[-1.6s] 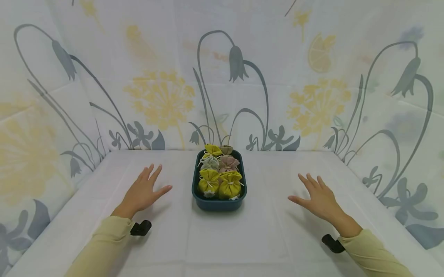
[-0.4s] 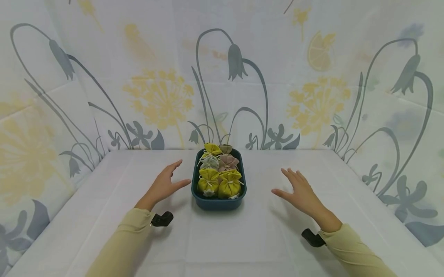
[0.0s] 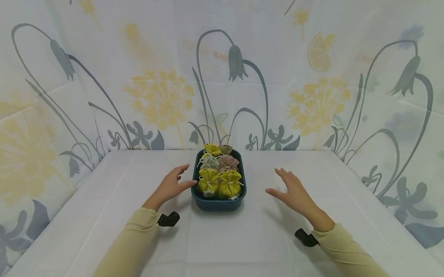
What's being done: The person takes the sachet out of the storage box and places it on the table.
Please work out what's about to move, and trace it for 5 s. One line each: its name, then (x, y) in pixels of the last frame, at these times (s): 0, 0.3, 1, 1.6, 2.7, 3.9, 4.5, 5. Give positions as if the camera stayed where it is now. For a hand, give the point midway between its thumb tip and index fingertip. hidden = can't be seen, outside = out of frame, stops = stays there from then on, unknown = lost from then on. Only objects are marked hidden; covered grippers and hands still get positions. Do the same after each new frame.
yellow drawstring sachet: (230, 186) (230, 186) (230, 186) (230, 186) (228, 188) (235, 171) (249, 161) (257, 159)

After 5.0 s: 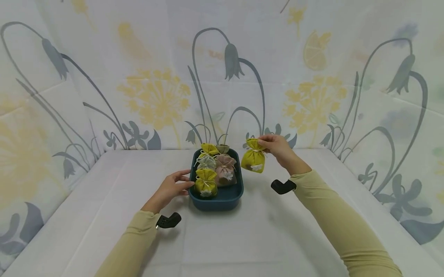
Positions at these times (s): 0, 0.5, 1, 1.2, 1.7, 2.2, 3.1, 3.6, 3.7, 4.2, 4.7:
right hand: (259, 141) (260, 144) (258, 147) (258, 147) (265, 150) (265, 155) (246, 164) (234, 169) (232, 169) (220, 170) (211, 170)

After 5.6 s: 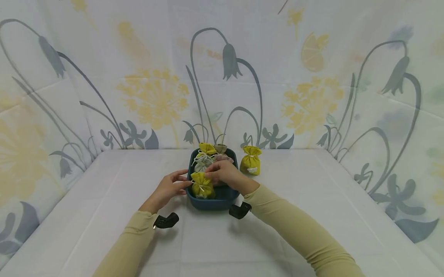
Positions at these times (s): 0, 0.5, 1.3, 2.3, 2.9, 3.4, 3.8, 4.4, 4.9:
yellow drawstring sachet: (203, 187) (208, 188) (227, 180) (264, 173) (271, 168) (268, 166) stops
right hand: (207, 174) (214, 174) (236, 162) (277, 157) (285, 153) (281, 151) (278, 151) (284, 154) (284, 160)

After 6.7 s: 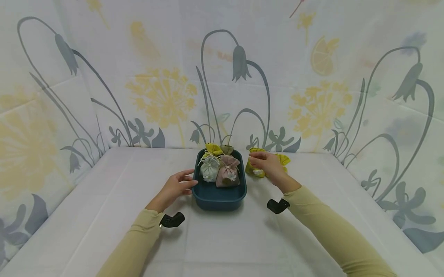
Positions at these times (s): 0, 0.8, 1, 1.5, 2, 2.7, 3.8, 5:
pink drawstring sachet: (228, 172) (228, 172) (228, 172) (227, 172) (227, 172) (230, 167) (246, 163) (264, 168)
right hand: (251, 157) (238, 157) (236, 158) (233, 162) (236, 163) (240, 156) (256, 150) (273, 155)

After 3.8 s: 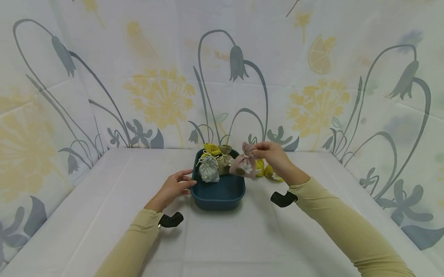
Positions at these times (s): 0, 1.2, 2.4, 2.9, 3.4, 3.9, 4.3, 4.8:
pink drawstring sachet: (243, 162) (262, 167) (255, 173) stops
right hand: (254, 150) (271, 154) (267, 163) (271, 159) (265, 160) (257, 159) (248, 156) (238, 153)

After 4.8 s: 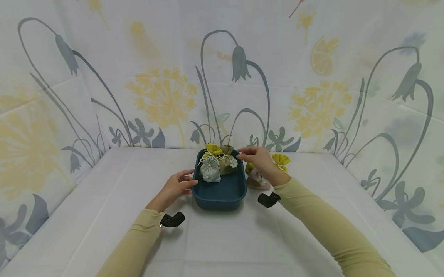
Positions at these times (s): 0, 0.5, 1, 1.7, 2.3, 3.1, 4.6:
pale green drawstring sachet: (211, 170) (211, 170) (211, 170) (211, 170) (210, 171) (214, 173) (247, 179)
right hand: (240, 153) (230, 153) (220, 154) (213, 159) (215, 158) (221, 159) (257, 164)

